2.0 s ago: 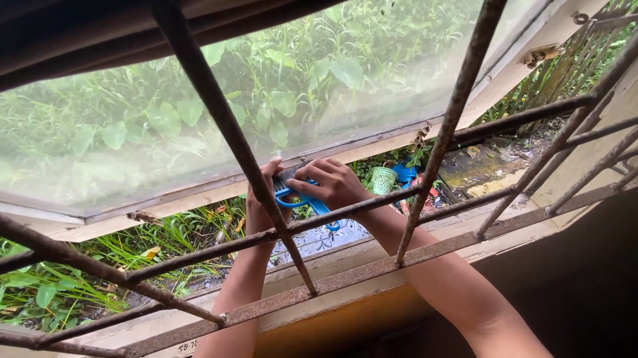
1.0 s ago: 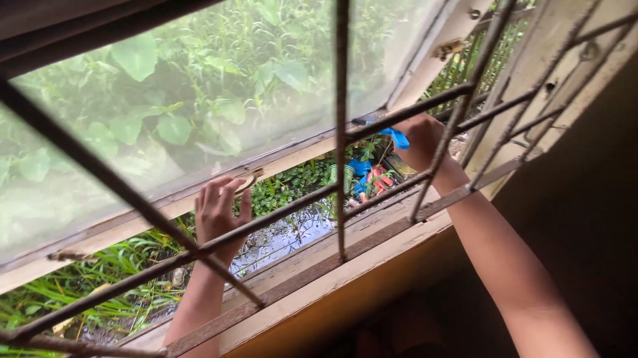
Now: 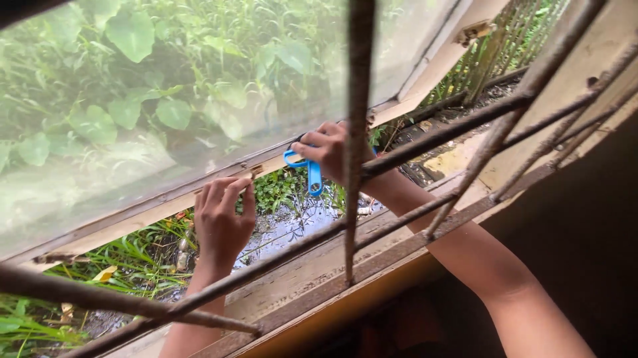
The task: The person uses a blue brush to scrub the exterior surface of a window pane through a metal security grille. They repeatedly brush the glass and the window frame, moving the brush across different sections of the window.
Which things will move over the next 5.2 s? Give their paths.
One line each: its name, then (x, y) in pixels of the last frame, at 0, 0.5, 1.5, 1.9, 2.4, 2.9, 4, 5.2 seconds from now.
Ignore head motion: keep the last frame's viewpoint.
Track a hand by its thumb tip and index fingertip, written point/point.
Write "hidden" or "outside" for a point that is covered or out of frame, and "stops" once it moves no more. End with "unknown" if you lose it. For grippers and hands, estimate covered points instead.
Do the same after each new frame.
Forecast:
small blue hand brush with black bristles: (306, 159) (233, 184) (325, 146) (275, 162) (261, 176) (342, 137) (314, 160) (250, 185)
left hand: (248, 187)/(250, 183) (215, 195)/(214, 194) (225, 194)/(227, 192) (225, 192)/(226, 189) (217, 194)/(219, 192) (225, 195)/(227, 193) (226, 194)/(224, 186) (237, 195)/(236, 189)
right hand: (313, 148)/(300, 148) (233, 180)/(213, 182) (321, 143)/(312, 142) (275, 157)/(263, 158) (259, 171)/(245, 173) (343, 134)/(333, 130) (306, 162)/(301, 161) (238, 183)/(228, 183)

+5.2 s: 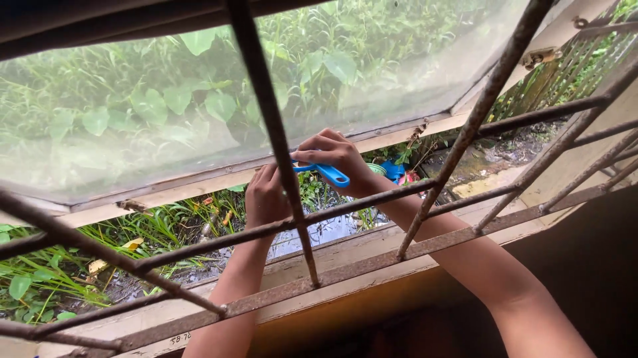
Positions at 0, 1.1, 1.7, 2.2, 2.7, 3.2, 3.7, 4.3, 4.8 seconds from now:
small blue hand brush with black bristles: (311, 166) (293, 182) (303, 181) (306, 181) (292, 208) (269, 223) (281, 233) (290, 248) (313, 207)
left hand: (292, 177)/(292, 171) (268, 169)/(266, 149) (327, 206)/(281, 151) (298, 194)/(275, 151) (265, 226)/(258, 211) (245, 245)/(241, 231) (261, 251)/(255, 239) (275, 258)/(260, 243) (257, 225)/(248, 239)
right hand: (301, 162)/(293, 161) (291, 177)/(278, 178) (302, 188)/(292, 173) (297, 191)/(288, 170) (287, 224)/(278, 194) (281, 238)/(263, 211) (290, 251)/(271, 221) (294, 263)/(275, 233) (307, 209)/(290, 197)

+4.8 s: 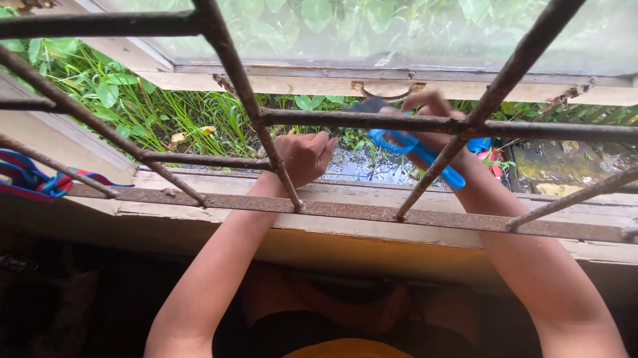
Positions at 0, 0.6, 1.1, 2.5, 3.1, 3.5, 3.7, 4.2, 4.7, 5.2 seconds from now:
small blue hand brush with black bristles: (401, 141) (394, 135) (376, 128) (386, 118) (361, 149) (360, 151) (357, 152) (355, 151) (353, 156) (350, 160)
left hand: (332, 142)/(320, 153) (337, 144)/(326, 145) (361, 161)/(348, 114) (308, 127)/(311, 126) (339, 161)/(341, 105) (339, 160)/(337, 133) (334, 150)/(332, 138) (329, 147)/(326, 151) (334, 160)/(330, 157) (339, 158)/(334, 158)
right hand: (393, 141)/(381, 122) (395, 139)/(386, 138) (369, 130)/(369, 134) (378, 114)/(368, 109) (351, 161)/(348, 155) (349, 168)/(352, 157) (350, 164)/(351, 158) (347, 156)/(350, 169) (358, 162)/(355, 139) (353, 170)/(357, 139)

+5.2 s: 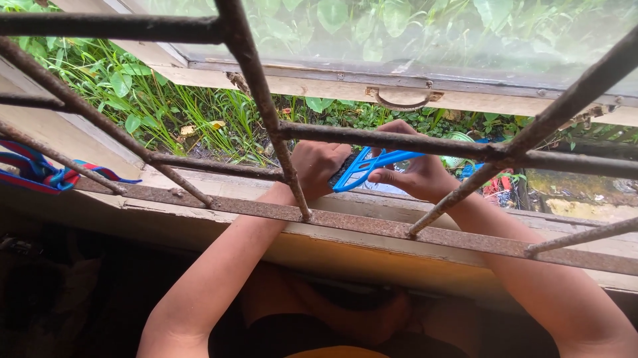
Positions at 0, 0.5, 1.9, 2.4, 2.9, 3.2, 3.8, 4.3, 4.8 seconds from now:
small blue hand brush with black bristles: (361, 167) (361, 160) (366, 158) (361, 171) (359, 175) (359, 173) (358, 165) (365, 161) (383, 143)
left hand: (349, 164)/(343, 163) (354, 156)/(342, 162) (369, 170)/(357, 142) (366, 169)/(370, 139) (358, 169)/(364, 156) (347, 165)/(349, 163) (340, 154)/(335, 162) (338, 156)/(331, 164) (341, 134)/(327, 141)
right hand: (364, 178)/(370, 147) (374, 158)/(388, 170) (376, 161)/(400, 173) (383, 174)/(354, 166) (384, 177)/(359, 175) (381, 174)/(352, 171) (360, 160)/(370, 164) (384, 164)/(364, 166) (402, 156)/(390, 148)

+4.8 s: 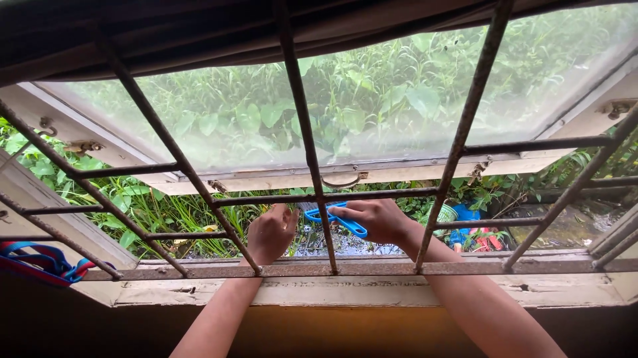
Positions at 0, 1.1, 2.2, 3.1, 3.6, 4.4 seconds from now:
small blue hand brush with black bristles: (327, 214) (320, 237) (321, 237) (340, 183) (334, 189) (321, 211)
left hand: (300, 214)/(290, 221) (313, 234)/(324, 223) (307, 236)/(307, 235) (293, 212)/(290, 207) (294, 217)/(294, 215) (314, 224)/(319, 224)
right hand: (344, 222)/(332, 217) (343, 231)/(322, 237) (339, 232)/(323, 227) (353, 190)/(353, 194) (357, 201)/(349, 197) (328, 225)/(324, 214)

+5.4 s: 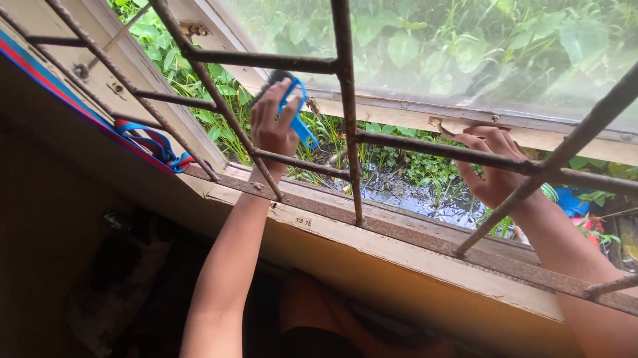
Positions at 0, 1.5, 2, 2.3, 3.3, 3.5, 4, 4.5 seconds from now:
small blue hand brush with black bristles: (288, 104) (283, 104) (293, 108) (291, 108) (306, 119) (291, 111) (307, 117) (304, 114)
left hand: (289, 104)/(297, 93) (280, 111)/(275, 89) (283, 110)/(283, 88) (295, 108)/(280, 86) (312, 116)/(304, 93) (291, 108)/(279, 88) (298, 120)/(301, 96) (305, 110)/(299, 91)
right hand: (457, 159)/(458, 137) (435, 180)/(445, 161) (435, 178)/(437, 155) (433, 177)/(432, 152) (432, 180)/(431, 158) (432, 179)/(432, 155) (434, 183)/(429, 158) (436, 184)/(429, 160)

